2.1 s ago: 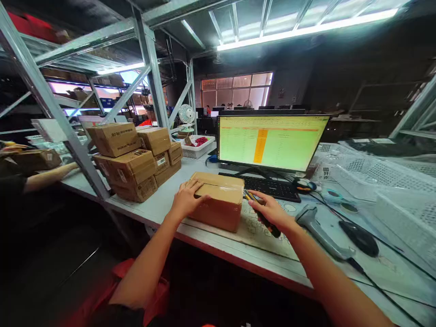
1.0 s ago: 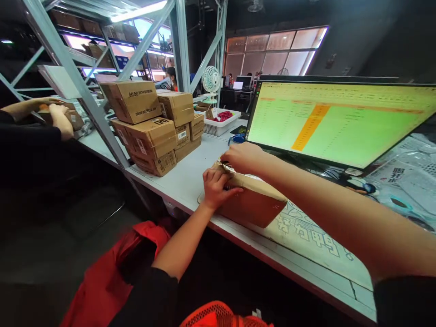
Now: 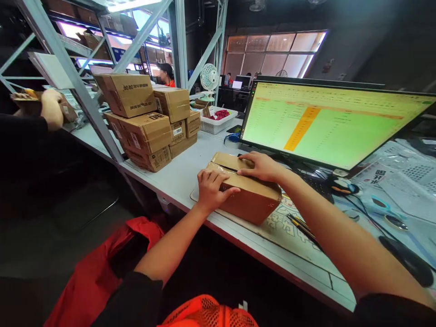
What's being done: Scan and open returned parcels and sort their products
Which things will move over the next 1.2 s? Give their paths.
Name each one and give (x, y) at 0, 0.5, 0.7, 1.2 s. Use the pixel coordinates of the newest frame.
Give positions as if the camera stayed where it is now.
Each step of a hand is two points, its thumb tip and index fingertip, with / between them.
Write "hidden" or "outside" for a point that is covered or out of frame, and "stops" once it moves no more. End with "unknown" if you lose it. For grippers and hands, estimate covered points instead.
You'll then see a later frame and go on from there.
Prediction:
left hand: (239, 188)/(228, 178) (240, 183)/(230, 175) (251, 171)/(238, 170) (240, 226)/(239, 209)
right hand: (237, 173)/(238, 159) (246, 153)/(248, 161) (246, 156)/(248, 164) (254, 149)/(252, 147)

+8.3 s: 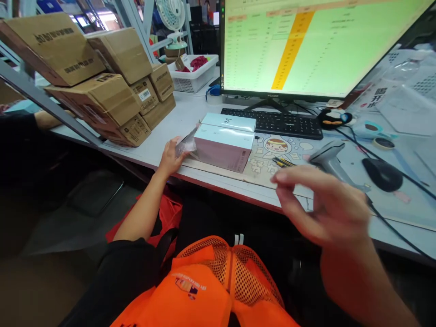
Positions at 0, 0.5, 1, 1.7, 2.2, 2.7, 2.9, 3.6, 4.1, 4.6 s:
pink and pale blue beauty product box: (221, 147) (223, 148) (262, 151) (274, 217) (265, 286) (275, 312) (270, 308) (270, 286) (271, 282) (271, 281)
flat pale pink beauty sachet: (187, 142) (157, 137) (177, 151) (223, 228) (232, 305) (256, 279) (271, 270) (273, 258) (269, 251) (270, 259)
left hand: (189, 152)/(182, 138) (155, 140)/(154, 138) (168, 152)/(170, 145) (213, 212)/(218, 219) (244, 287)/(259, 288) (247, 255)/(250, 255) (253, 261)/(258, 261) (257, 255)/(260, 256) (264, 260)/(263, 252) (261, 256)/(261, 253)
right hand: (280, 198)/(273, 191) (237, 157)/(244, 136) (281, 173)/(303, 149) (286, 244)/(310, 219) (285, 298)/(289, 270) outside/(266, 268) (268, 277)/(269, 262) (282, 265)/(284, 275) (278, 259)/(280, 267) (286, 264)/(284, 267)

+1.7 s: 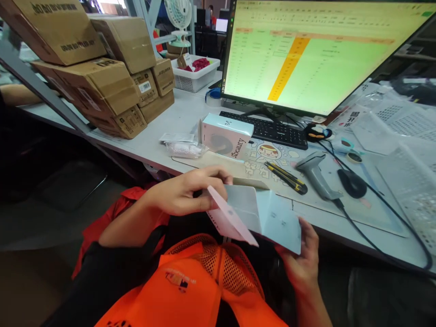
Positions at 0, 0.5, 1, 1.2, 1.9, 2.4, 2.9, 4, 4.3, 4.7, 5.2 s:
pink and pale blue beauty product box: (266, 214) (253, 278) (264, 297) (258, 295) (257, 277) (258, 274) (258, 273) (256, 267) (256, 266) (254, 264) (252, 259)
flat pale pink beauty sachet: (230, 218) (223, 294) (246, 270) (259, 263) (261, 252) (258, 246) (257, 253) (257, 248) (255, 243) (253, 241) hidden
left hand: (222, 203)/(224, 210) (235, 277)/(248, 279) (240, 249)/(241, 249) (245, 254)/(249, 254) (247, 250)/(249, 250) (252, 254)/(252, 247) (250, 251)/(250, 248) (252, 246)/(249, 245) (251, 242)/(248, 243) (245, 238)/(245, 241) (246, 246)/(248, 245)
right hand: (275, 239)/(296, 217) (268, 289)/(272, 264) (277, 310)/(256, 260) (257, 268)/(258, 255) (268, 259)/(269, 267) (265, 253)/(266, 260) (271, 258)/(270, 261) (261, 249)/(265, 253) (261, 246)/(263, 248) (258, 244)/(256, 242) (261, 258)/(253, 243)

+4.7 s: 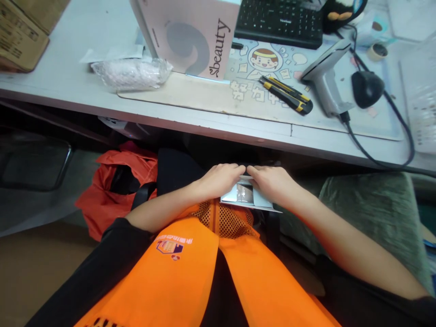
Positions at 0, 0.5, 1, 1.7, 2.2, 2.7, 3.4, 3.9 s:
gray handheld barcode scanner: (326, 79) (326, 79) (326, 79) (326, 79) (326, 79) (336, 70) (328, 76) (318, 123)
pink and pale blue beauty product box: (248, 197) (247, 194) (249, 190) (235, 178) (192, 69) (192, 73) (213, 76) (212, 79)
left hand: (238, 176)/(238, 179) (239, 184)/(242, 182) (237, 196)/(235, 178) (223, 199)/(224, 164) (166, 99)/(155, 72) (171, 88)/(154, 69) (193, 102)/(175, 77) (190, 102)/(175, 85)
right hand: (252, 178)/(249, 177) (257, 192)/(247, 179) (295, 179)/(260, 181) (256, 173)/(251, 156) (399, 61)/(394, 56) (333, 79)/(337, 80) (328, 92)/(327, 81) (346, 133)/(329, 106)

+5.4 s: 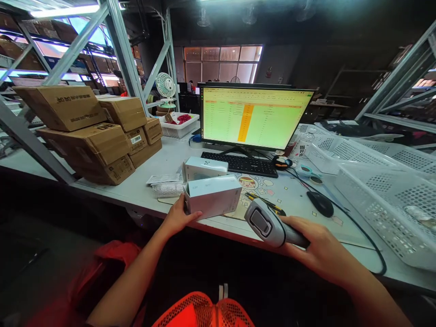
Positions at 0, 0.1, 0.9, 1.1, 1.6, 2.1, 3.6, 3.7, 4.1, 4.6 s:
gray handheld barcode scanner: (274, 228) (274, 228) (261, 262) (249, 262) (252, 270) (254, 265) (273, 239) (277, 242) (257, 217) (261, 212)
left hand: (201, 211)/(191, 198) (200, 211)/(189, 196) (243, 251)/(244, 247) (233, 251)/(234, 245) (237, 261)/(237, 252) (241, 263)/(239, 251) unknown
right hand: (283, 236)/(273, 221) (283, 237)/(273, 221) (287, 282)/(285, 241) (308, 285)/(295, 264) (305, 289)/(292, 281) (306, 280)/(295, 264) (281, 259)/(278, 236) (280, 260)/(280, 236) (261, 234)/(262, 216) (265, 223)/(267, 208)

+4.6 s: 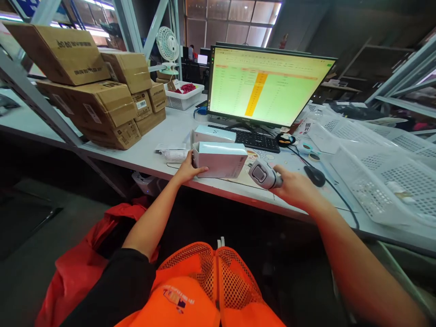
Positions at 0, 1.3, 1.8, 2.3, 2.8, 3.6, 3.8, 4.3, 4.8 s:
gray handheld barcode scanner: (266, 175) (281, 161) (281, 161) (281, 161) (281, 161) (273, 161) (273, 160) (277, 165) (278, 166)
pink and pale blue beauty product box: (214, 135) (232, 109) (240, 126) (228, 139) (227, 124) (224, 120) (224, 124) (215, 118) (216, 119)
left hand: (208, 168)/(198, 151) (204, 126)/(200, 109) (204, 132)/(201, 113) (213, 152)/(200, 134) (213, 144)/(203, 129) (216, 140)/(202, 126) (215, 141)/(203, 129) (217, 143)/(207, 126) (268, 182)/(275, 164)
right hand: (269, 184)/(271, 172) (282, 150)/(277, 148) (266, 135)/(260, 127) (252, 139)/(250, 124) (275, 156)/(279, 146) (269, 165)/(272, 162) (274, 163)/(278, 158) (295, 178)/(293, 178) (296, 179)/(292, 179)

